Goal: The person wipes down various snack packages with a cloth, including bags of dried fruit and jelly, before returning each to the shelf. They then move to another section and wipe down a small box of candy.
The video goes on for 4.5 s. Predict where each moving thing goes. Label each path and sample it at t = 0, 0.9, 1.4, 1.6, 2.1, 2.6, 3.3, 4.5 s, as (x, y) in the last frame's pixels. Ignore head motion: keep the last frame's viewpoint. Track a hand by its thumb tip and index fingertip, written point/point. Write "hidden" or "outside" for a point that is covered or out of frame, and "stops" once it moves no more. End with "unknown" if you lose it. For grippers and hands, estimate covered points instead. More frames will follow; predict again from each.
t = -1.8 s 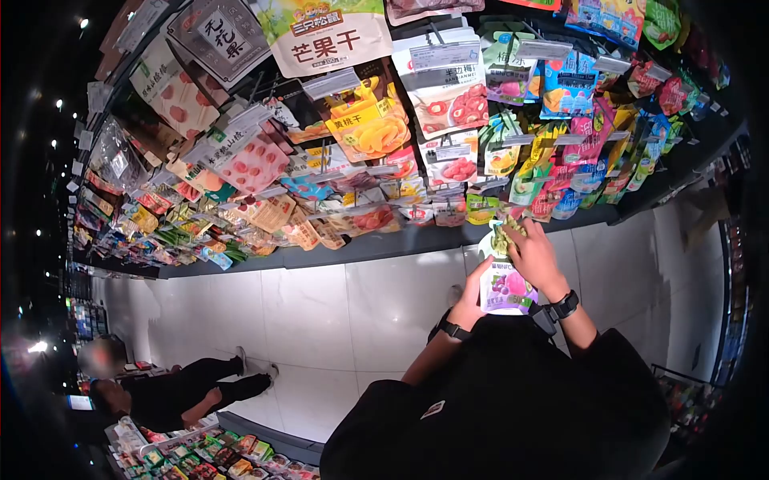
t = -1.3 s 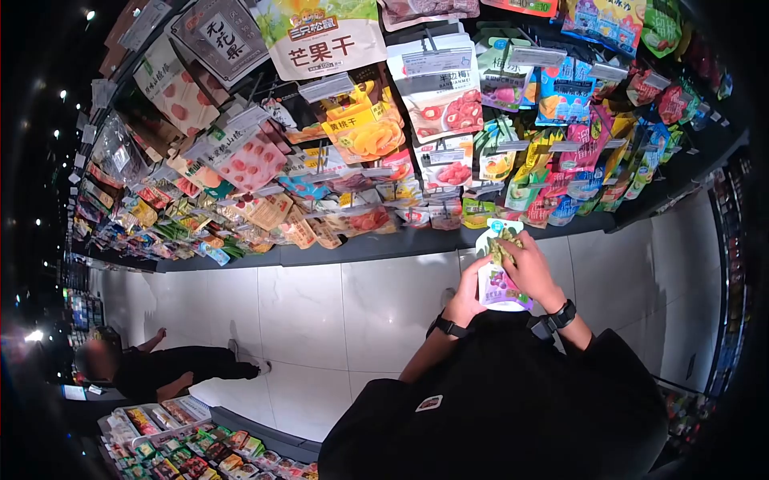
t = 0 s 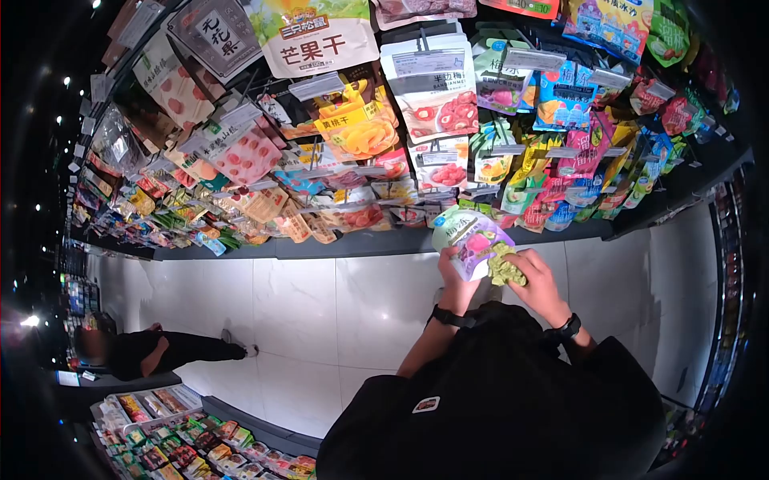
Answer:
green cleaning cloth: (505, 268) (504, 261) (515, 249) (505, 267) (529, 233) (535, 243) (506, 259) (515, 232)
green and purple plum jelly pouch: (472, 241) (478, 233) (478, 234) (479, 231) (503, 236) (506, 241) (509, 231) (503, 236)
left hand: (463, 246)/(478, 227) (472, 245)/(481, 226) (474, 241)/(485, 223) (479, 240)/(489, 222) (496, 240)/(504, 230) (503, 243)/(508, 231) (495, 227)/(517, 227) (484, 230)/(501, 227)
right hand: (512, 285)/(506, 262) (513, 278)/(500, 262) (521, 264)/(513, 242) (521, 267)/(511, 249) (539, 221)/(540, 210) (538, 229)/(533, 225) (512, 249)/(512, 236) (526, 243)/(516, 225)

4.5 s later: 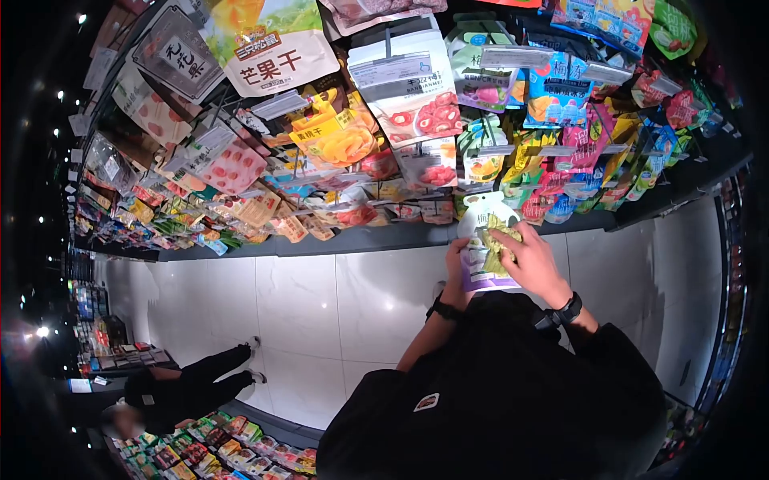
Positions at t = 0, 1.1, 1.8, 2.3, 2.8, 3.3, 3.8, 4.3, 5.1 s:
green cleaning cloth: (497, 245) (595, 252) (551, 127) (542, 126) (537, 120) (544, 119) (543, 124) (559, 145) (580, 201)
green and purple plum jelly pouch: (489, 244) (560, 226) (509, 136) (504, 116) (501, 110) (498, 106) (495, 100) (491, 80) (488, 87)
left hand: (469, 238)/(487, 234) (553, 233)/(529, 197) (498, 144)/(487, 129) (486, 110)/(477, 101) (481, 100)/(468, 90) (489, 104)/(474, 95) (486, 96)/(471, 90) (482, 94)/(464, 80) (560, 110)/(547, 98)
right hand: (509, 256)/(499, 238) (578, 228)/(573, 220) (541, 120)/(543, 111) (543, 103)/(544, 96) (535, 97)/(535, 92) (546, 105)/(545, 99) (545, 112)/(544, 104) (561, 131)/(561, 124) (587, 187)/(586, 186)

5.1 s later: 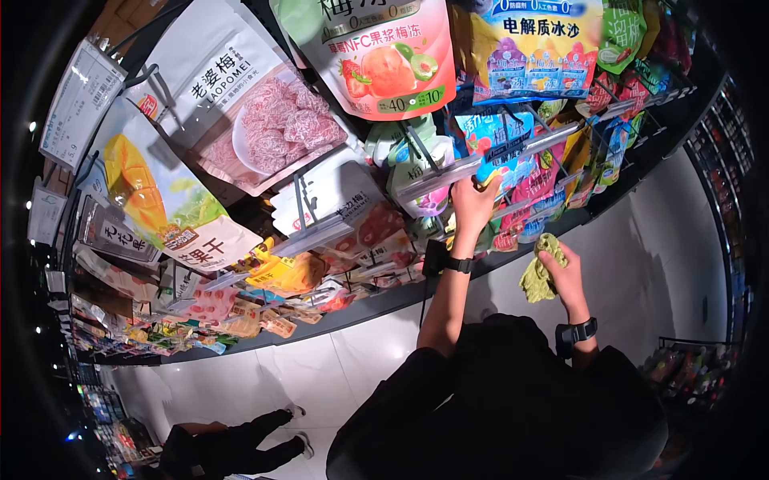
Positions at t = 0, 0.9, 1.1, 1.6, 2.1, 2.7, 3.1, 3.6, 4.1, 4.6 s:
green cleaning cloth: (541, 269) (586, 282) (593, 303) (603, 307) (557, 325) (522, 330) (518, 295) (514, 265) (528, 250) (525, 282)
blue plum jelly bag: (499, 150) (547, 213) (552, 246) (546, 285) (555, 303) (511, 313) (505, 309) (510, 299) (505, 291) (486, 284)
left hand: (502, 178)/(486, 169) (534, 242)/(524, 217) (522, 266)/(528, 253) (532, 309)/(546, 296) (528, 316)/(552, 304) (485, 320)/(510, 308) (481, 315)/(507, 304) (484, 306)/(508, 295) (480, 300)/(498, 288) (471, 302)/(494, 282)
right hand: (545, 253)/(545, 249) (599, 254)/(588, 240) (594, 277)/(586, 273) (606, 274)/(598, 268) (565, 331)/(563, 316) (535, 338)/(528, 315) (529, 305)/(520, 283) (523, 291)/(512, 266) (536, 267)/(530, 242) (534, 307)/(519, 284)

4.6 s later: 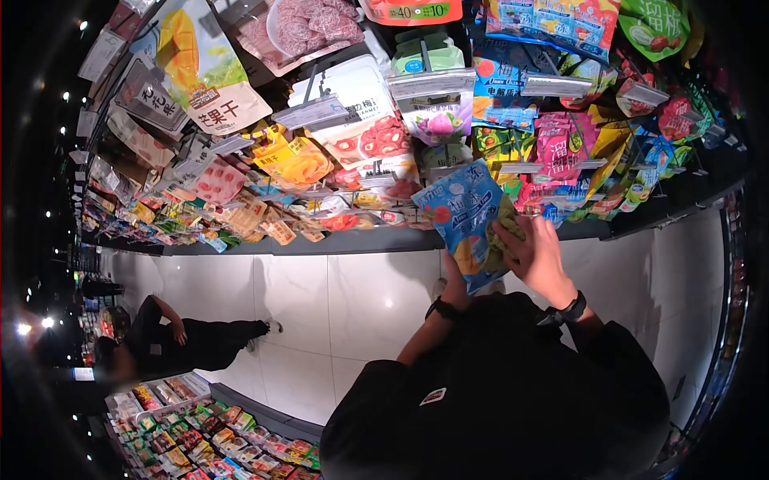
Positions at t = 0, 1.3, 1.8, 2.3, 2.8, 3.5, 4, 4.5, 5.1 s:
green cleaning cloth: (508, 230) (507, 273) (495, 236) (482, 242) (498, 247) (486, 241) (500, 273) (544, 261) (592, 255)
blue plum jelly bag: (472, 226) (512, 237) (493, 246) (491, 260) (481, 249) (484, 245) (473, 243) (520, 260) (557, 256)
left hand: (453, 239)/(483, 230) (512, 245)/(513, 223) (490, 243)/(493, 228) (487, 242)/(490, 227) (478, 249)/(485, 236) (482, 251)/(490, 237) (480, 253)/(489, 237) (523, 256)/(515, 225) (550, 265)/(542, 235)
right hand: (510, 262)/(500, 228) (519, 267)/(516, 248) (505, 245)/(517, 214) (494, 254)/(492, 221) (511, 253)/(508, 224) (496, 255)/(487, 219) (515, 287)/(498, 256) (542, 266)/(540, 250) (587, 253)/(582, 238)

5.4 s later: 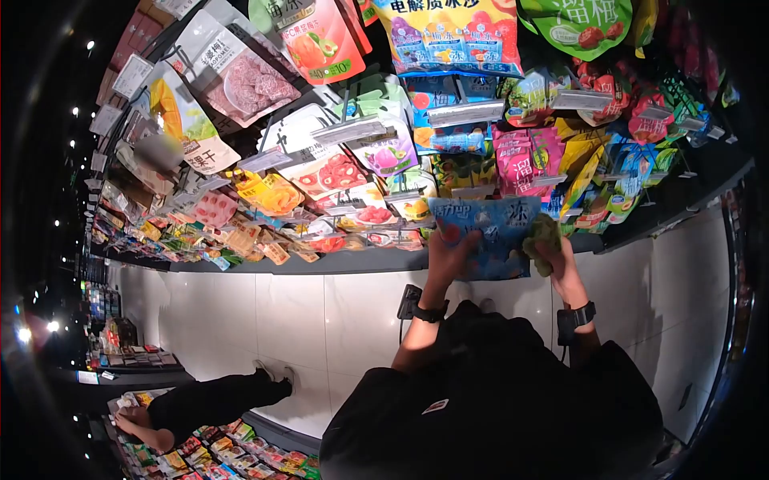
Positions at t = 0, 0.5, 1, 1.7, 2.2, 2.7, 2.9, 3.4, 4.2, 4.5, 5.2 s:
green cleaning cloth: (542, 244) (530, 240) (538, 231) (532, 227) (533, 223) (537, 227) (537, 226) (539, 225) (542, 224) (542, 225) (545, 209)
blue plum jelly bag: (484, 238) (465, 142) stops
left hand: (482, 234)/(475, 229) (460, 136)/(449, 131) (464, 130)/(456, 129) (456, 128)/(448, 125) (458, 126)/(450, 130) (453, 124)/(448, 129) (459, 132)/(451, 133) (458, 135)/(447, 133) (458, 135)/(451, 137) (453, 134)/(446, 138) (449, 122)/(450, 122)
right hand: (540, 244)/(536, 231) (531, 235)/(527, 230) (537, 226)/(533, 224) stops

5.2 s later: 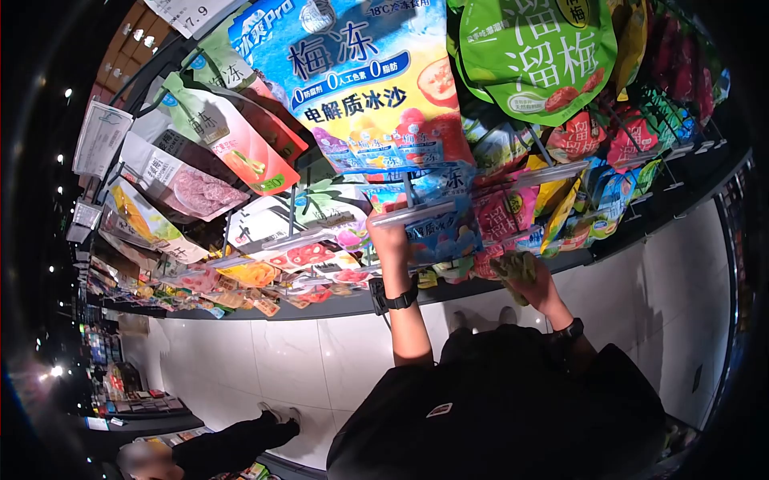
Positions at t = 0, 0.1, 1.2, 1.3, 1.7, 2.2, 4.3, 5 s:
green cleaning cloth: (514, 274) (514, 266) (488, 178) (488, 177) (487, 178) (488, 174) (581, 189) (580, 262)
blue plum jelly bag: (427, 217) (426, 216) (422, 217) (422, 216) (421, 216) (422, 207) (421, 197) (421, 197)
green and red plum snack pouch: (499, 150) (499, 150) hidden hidden hidden hidden (527, 215) (554, 300)
left hand: (404, 203)/(406, 200) (402, 201)/(406, 206) (399, 195)/(391, 190) (402, 194)/(389, 188) (402, 189)/(395, 186) (400, 176)/(393, 176) (505, 225)/(516, 204) (506, 304)/(537, 280)
right hand: (516, 279)/(514, 259) (518, 276)/(515, 251) (460, 187)/(470, 171) (461, 186)/(471, 169) (457, 188)/(468, 169) (458, 178)/(472, 152) (567, 206)/(568, 182) (580, 274)/(585, 251)

